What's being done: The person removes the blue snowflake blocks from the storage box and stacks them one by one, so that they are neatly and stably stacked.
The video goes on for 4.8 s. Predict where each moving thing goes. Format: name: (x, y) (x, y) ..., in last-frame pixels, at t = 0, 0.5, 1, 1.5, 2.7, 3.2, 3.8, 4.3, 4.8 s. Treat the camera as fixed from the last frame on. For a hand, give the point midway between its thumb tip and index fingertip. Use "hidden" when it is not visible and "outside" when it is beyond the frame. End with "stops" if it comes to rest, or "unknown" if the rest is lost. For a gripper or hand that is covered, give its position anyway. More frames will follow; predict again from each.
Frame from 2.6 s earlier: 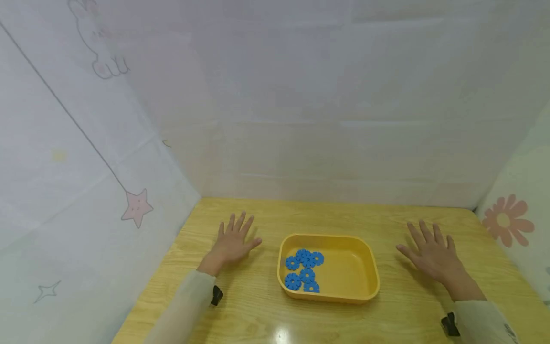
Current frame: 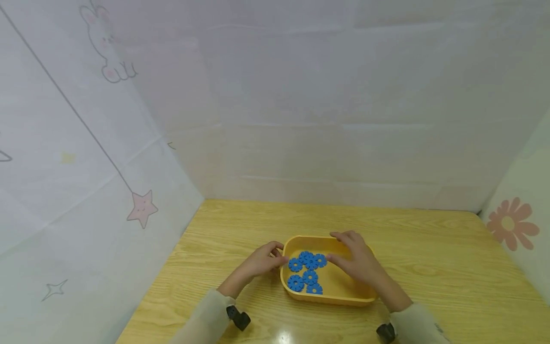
right hand: (321, 245) (310, 249) (305, 252) (302, 260) (302, 263) stops

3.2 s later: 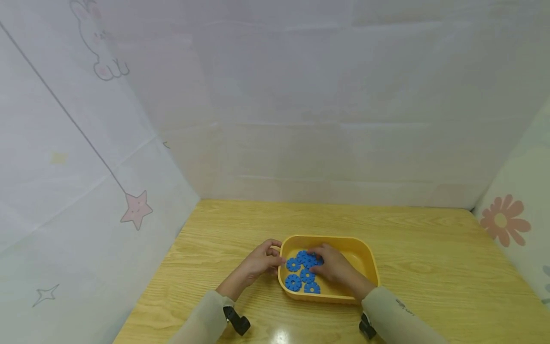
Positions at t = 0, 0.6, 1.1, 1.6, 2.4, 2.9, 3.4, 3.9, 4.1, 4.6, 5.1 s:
blue snowflake block: (311, 260) (312, 260) (313, 261) (312, 262) (319, 249) (351, 243) (381, 244) (390, 247) (390, 248) (391, 251) (391, 252)
right hand: (301, 262) (301, 263) (301, 264) (301, 264) (310, 253) (344, 245) (372, 245) (382, 248) stops

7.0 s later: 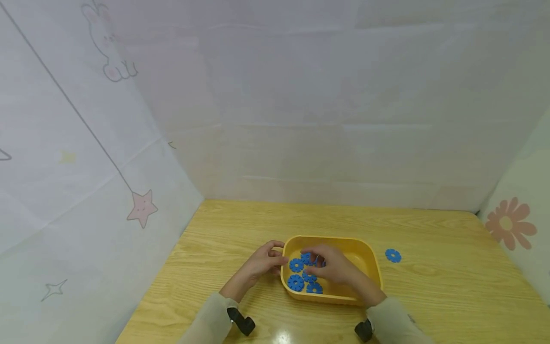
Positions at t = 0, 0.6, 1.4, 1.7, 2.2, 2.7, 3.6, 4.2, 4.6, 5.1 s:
blue snowflake block: (296, 282) (296, 282) (295, 282) (295, 282) (301, 271) (315, 259) (357, 249) (380, 248) (390, 249) (393, 249)
right hand: (296, 263) (286, 277) (285, 284) (285, 283) (291, 272) (307, 261) (348, 250) (371, 248) (381, 249) (384, 250)

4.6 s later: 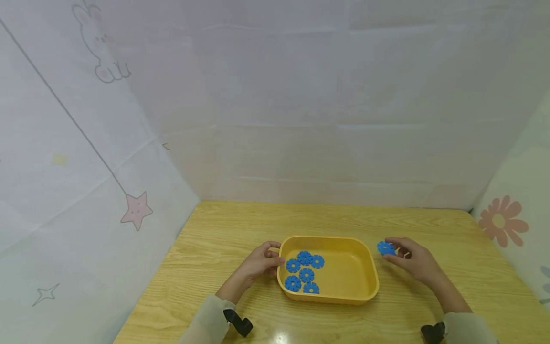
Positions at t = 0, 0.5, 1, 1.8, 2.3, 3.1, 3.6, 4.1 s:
right hand: (378, 248) (380, 249) (383, 252) (381, 254) (380, 255) (381, 252) (361, 239) (336, 243)

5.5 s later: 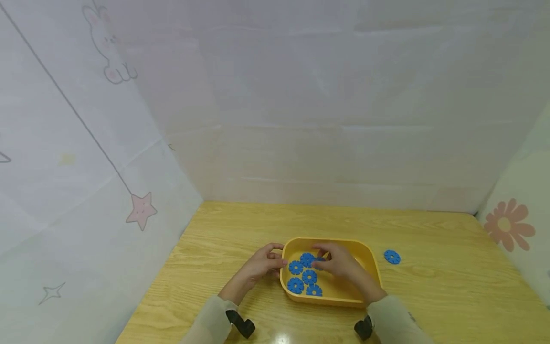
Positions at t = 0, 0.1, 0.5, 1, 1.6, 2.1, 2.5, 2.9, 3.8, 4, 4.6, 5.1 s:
blue snowflake block: (308, 260) (308, 260) (308, 260) (307, 259) (307, 259) (308, 260) (308, 260) (307, 256) (337, 245) (347, 243) (373, 244) (389, 246)
right hand: (304, 257) (303, 258) (300, 260) (298, 261) (299, 261) (298, 261) (299, 263) (299, 258) (330, 246) (340, 245) (366, 244) (381, 247)

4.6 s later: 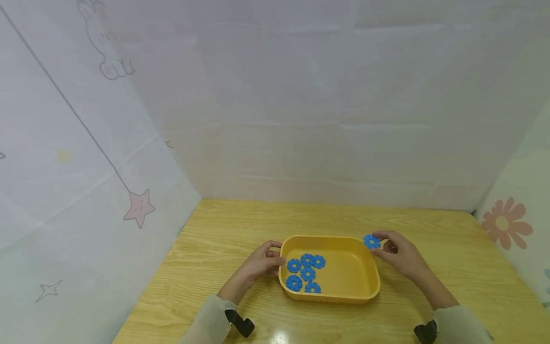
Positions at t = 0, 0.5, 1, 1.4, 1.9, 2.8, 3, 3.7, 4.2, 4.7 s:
blue snowflake block: (372, 242) (387, 244) (392, 249) (393, 252) (392, 253) (391, 253) (391, 253) (391, 253) hidden hidden
right hand: (365, 242) (379, 245) (385, 250) (387, 253) (386, 255) (384, 255) (384, 255) (383, 253) (364, 239) (342, 241)

